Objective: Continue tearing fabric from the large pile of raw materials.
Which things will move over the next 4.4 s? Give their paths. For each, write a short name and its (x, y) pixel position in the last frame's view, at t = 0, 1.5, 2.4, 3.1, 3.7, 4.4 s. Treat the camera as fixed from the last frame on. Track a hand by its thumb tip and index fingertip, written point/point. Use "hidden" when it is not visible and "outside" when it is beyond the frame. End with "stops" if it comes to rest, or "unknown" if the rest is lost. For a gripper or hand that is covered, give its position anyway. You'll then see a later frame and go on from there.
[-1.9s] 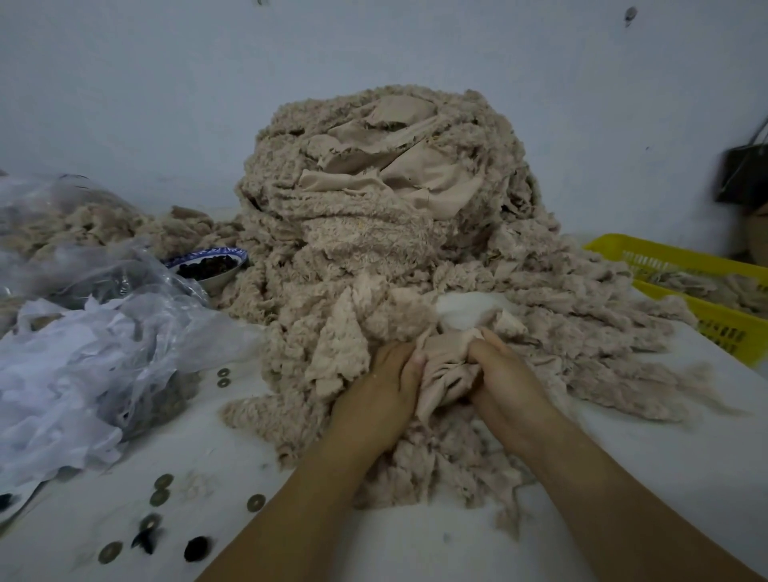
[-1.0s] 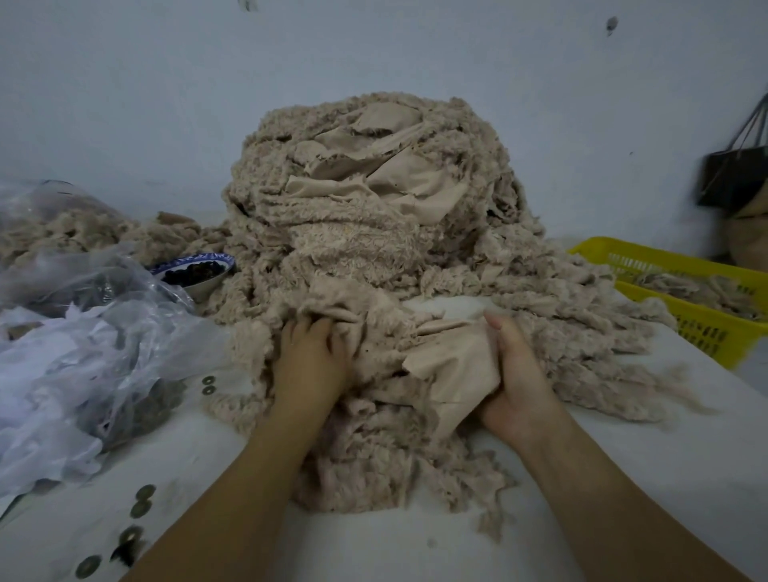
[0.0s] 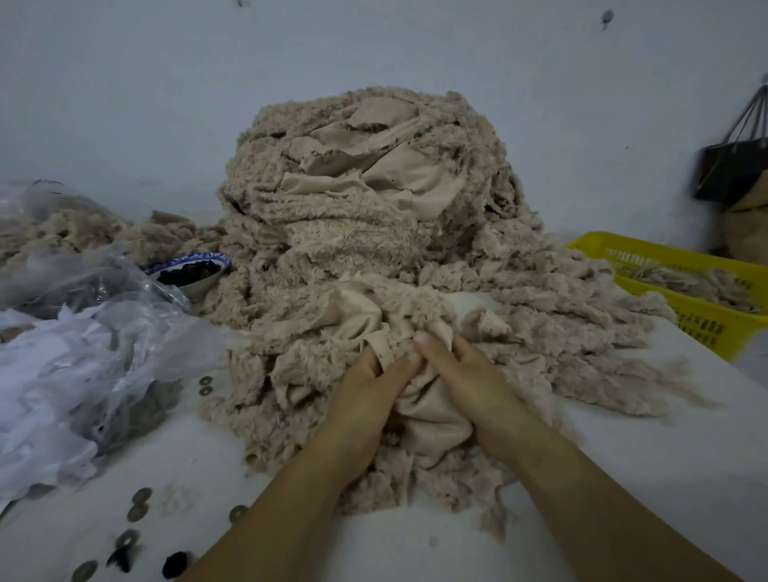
beige plush fabric sheet: (384, 360) (378, 372) (385, 370) (397, 367) (400, 368) (387, 365)
left hand: (420, 351)/(424, 339) (304, 310)/(323, 319) (341, 323)/(379, 331) (389, 331)/(416, 332) (403, 333)/(391, 367) (304, 304)/(323, 318)
right hand: (411, 330)/(406, 334) (456, 315)/(450, 327) (448, 313)/(423, 328) (437, 313)/(423, 317) (493, 307)/(478, 306) (531, 311)/(520, 305)

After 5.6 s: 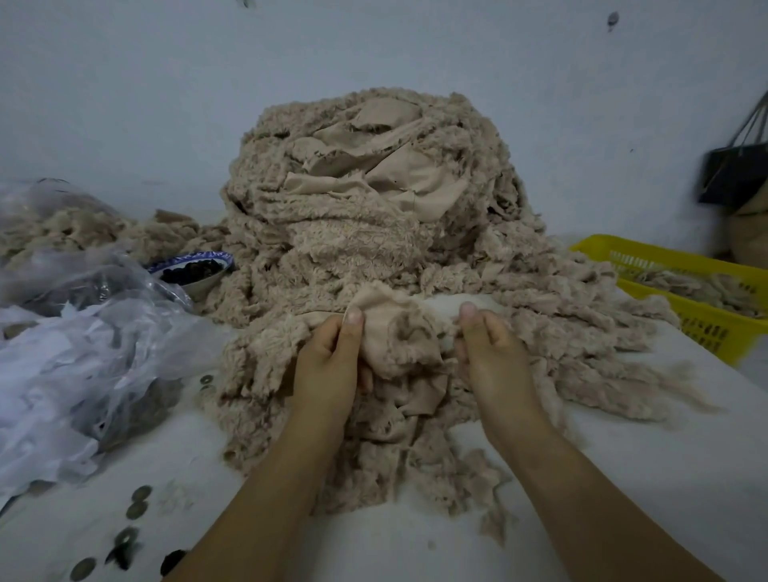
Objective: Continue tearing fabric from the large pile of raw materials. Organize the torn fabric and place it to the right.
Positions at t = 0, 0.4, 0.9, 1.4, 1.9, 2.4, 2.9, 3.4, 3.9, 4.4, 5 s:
beige plush fabric sheet: (384, 360) (375, 362) (374, 344) (400, 359) (381, 360) (349, 347) (338, 357) (365, 355) (363, 358) (358, 357) (353, 365)
left hand: (353, 311)/(370, 344) (344, 325)/(366, 352) (354, 309)/(389, 311) (405, 356)/(414, 315) (380, 366)/(370, 367) (360, 339)/(370, 305) (408, 377)/(417, 304) (368, 362)/(367, 361) (340, 351)/(348, 334) (405, 344)/(423, 327) (388, 327)/(412, 327)
right hand: (463, 306)/(458, 348) (474, 306)/(460, 326) (411, 357)/(407, 319) (448, 314)/(424, 324) (549, 290)/(517, 296) (477, 301)/(437, 306) (431, 345)/(417, 350) (516, 309)/(500, 314) (528, 304)/(518, 308) (472, 318)/(455, 292) (460, 304)/(462, 292)

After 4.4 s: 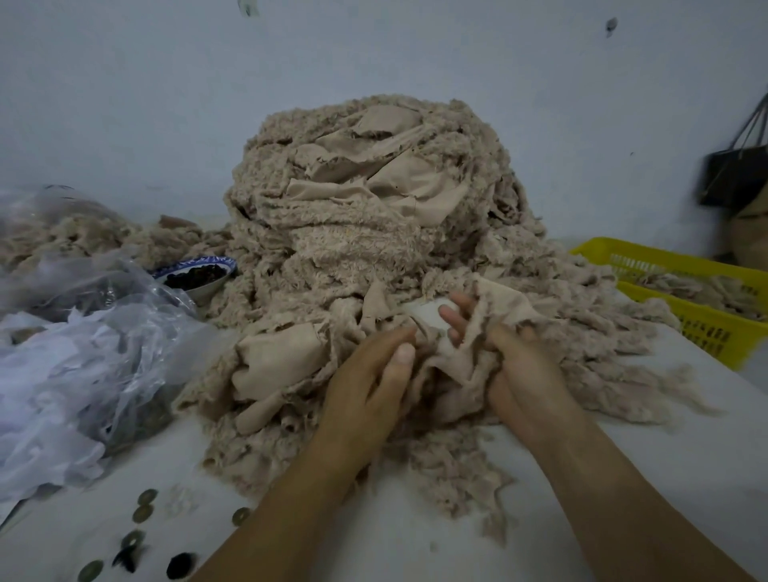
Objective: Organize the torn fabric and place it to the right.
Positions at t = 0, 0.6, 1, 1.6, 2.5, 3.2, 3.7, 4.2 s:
beige plush fabric sheet: (360, 360) (356, 368) (371, 367) (334, 366) (345, 365) (341, 367) stops
stack of beige plush pieces: (586, 330) (586, 330) (586, 330) (586, 330) (586, 330) (615, 294) (632, 304) (632, 304)
left hand: (406, 348)/(424, 330) (389, 331)/(414, 331) (370, 326)/(398, 354) (384, 354)/(386, 361) (429, 391)/(416, 346) (479, 322)/(469, 306) (420, 340)/(412, 325) (386, 340)/(388, 347)
right hand: (473, 321)/(456, 296) (460, 307)/(462, 296) (431, 336)/(427, 358) (449, 326)/(453, 298) (498, 319)/(489, 333) (538, 304)/(530, 296) (435, 341)/(447, 349) (475, 336)/(462, 325)

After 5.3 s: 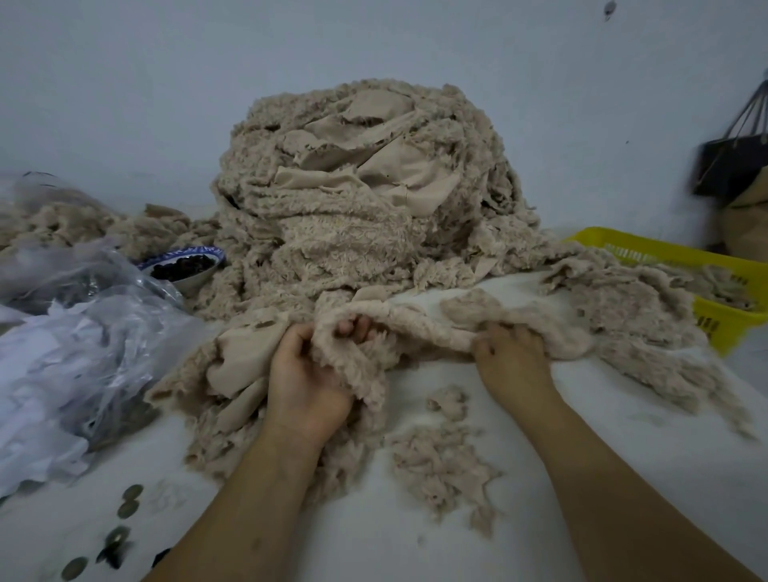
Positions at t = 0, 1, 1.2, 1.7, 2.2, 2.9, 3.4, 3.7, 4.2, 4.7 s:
beige plush fabric sheet: (336, 354) (361, 363) (368, 364) (358, 373) (367, 374) (365, 375) (382, 370) (382, 367) (389, 361) (386, 368)
left hand: (327, 320)/(345, 322) (460, 352)/(460, 342) (410, 337)/(423, 332) (350, 331)/(383, 325) (354, 318)/(378, 316) (338, 308)/(365, 300) (405, 316)/(449, 336) (412, 333)/(420, 328) (432, 334)/(442, 332) (388, 320)/(413, 319)
right hand: (484, 337)/(486, 328) (436, 339)/(423, 302) (471, 348)/(450, 302) (463, 294)/(438, 300) (445, 303)/(457, 329) (427, 309)/(421, 350) (438, 317)/(425, 293) (425, 305)/(421, 305) (463, 293)/(436, 306) (474, 286)/(442, 298)

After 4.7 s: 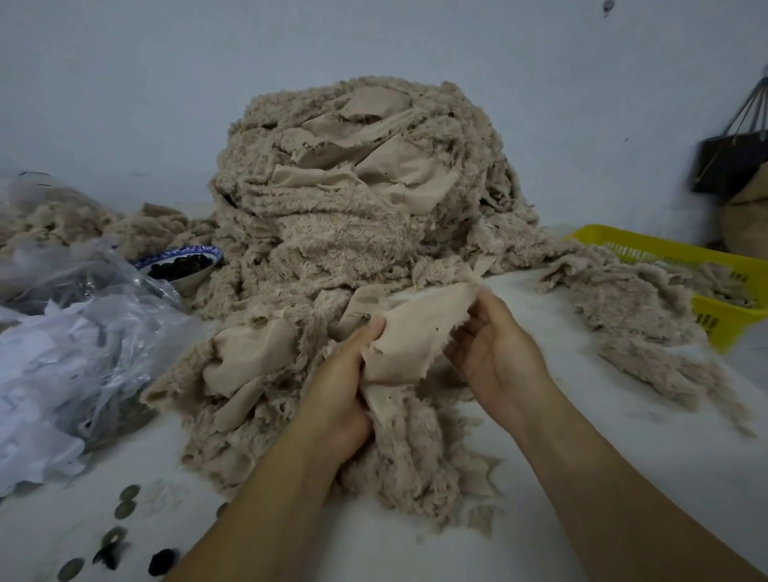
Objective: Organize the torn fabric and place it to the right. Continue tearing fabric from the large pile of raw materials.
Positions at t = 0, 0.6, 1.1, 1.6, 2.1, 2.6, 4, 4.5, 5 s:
beige plush fabric sheet: (384, 366) (389, 356) (393, 362) (391, 373) (383, 368) (363, 367) (358, 359) (385, 363) (388, 364)
left hand: (386, 318)/(411, 317) (433, 357)/(433, 369) (380, 324)/(391, 336) (398, 318)/(422, 330) (380, 307)/(407, 324) (347, 313)/(367, 318) (426, 341)/(435, 367) (405, 325)/(411, 349) (395, 305)/(425, 329)
right hand: (472, 283)/(440, 295) (479, 278)/(447, 278) (512, 274)/(454, 294) (404, 322)/(382, 349) (515, 279)/(489, 317) (537, 288)/(518, 298) (574, 291)/(559, 284) (430, 298)/(416, 334) (465, 282)/(440, 300)

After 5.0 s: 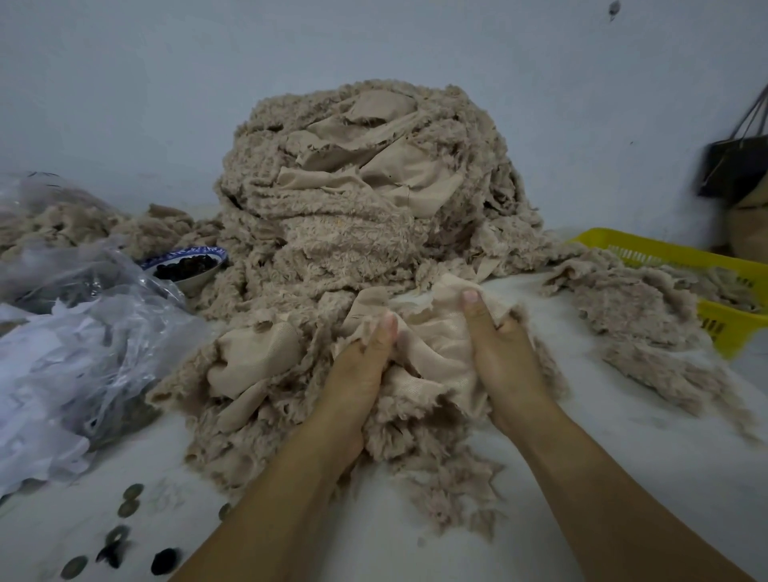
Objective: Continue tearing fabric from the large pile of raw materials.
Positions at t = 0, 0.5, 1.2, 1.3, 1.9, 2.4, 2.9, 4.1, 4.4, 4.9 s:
beige plush fabric sheet: (390, 366) (382, 372) (373, 363) (372, 358) (371, 350) (359, 356) (373, 344) (370, 357) (368, 351) (370, 349)
smooth-backed beige fabric piece: (434, 348) (414, 363) (545, 302) stops
left hand: (398, 308)/(428, 332) (383, 316)/(407, 335) (412, 323)/(411, 311) (428, 349)/(431, 347) (333, 339)/(342, 321) (366, 343)/(380, 313) (366, 340)/(373, 339) (387, 317)/(414, 312) (400, 325)/(421, 329) (345, 315)/(368, 304)
right hand: (468, 285)/(442, 303) (415, 330)/(407, 345) (429, 322)/(405, 334) (447, 325)/(419, 318) (514, 339)/(516, 317) (377, 358)/(376, 303) (507, 287)/(489, 280) (475, 295)/(460, 293) (419, 306)/(403, 323) (507, 306)/(500, 335)

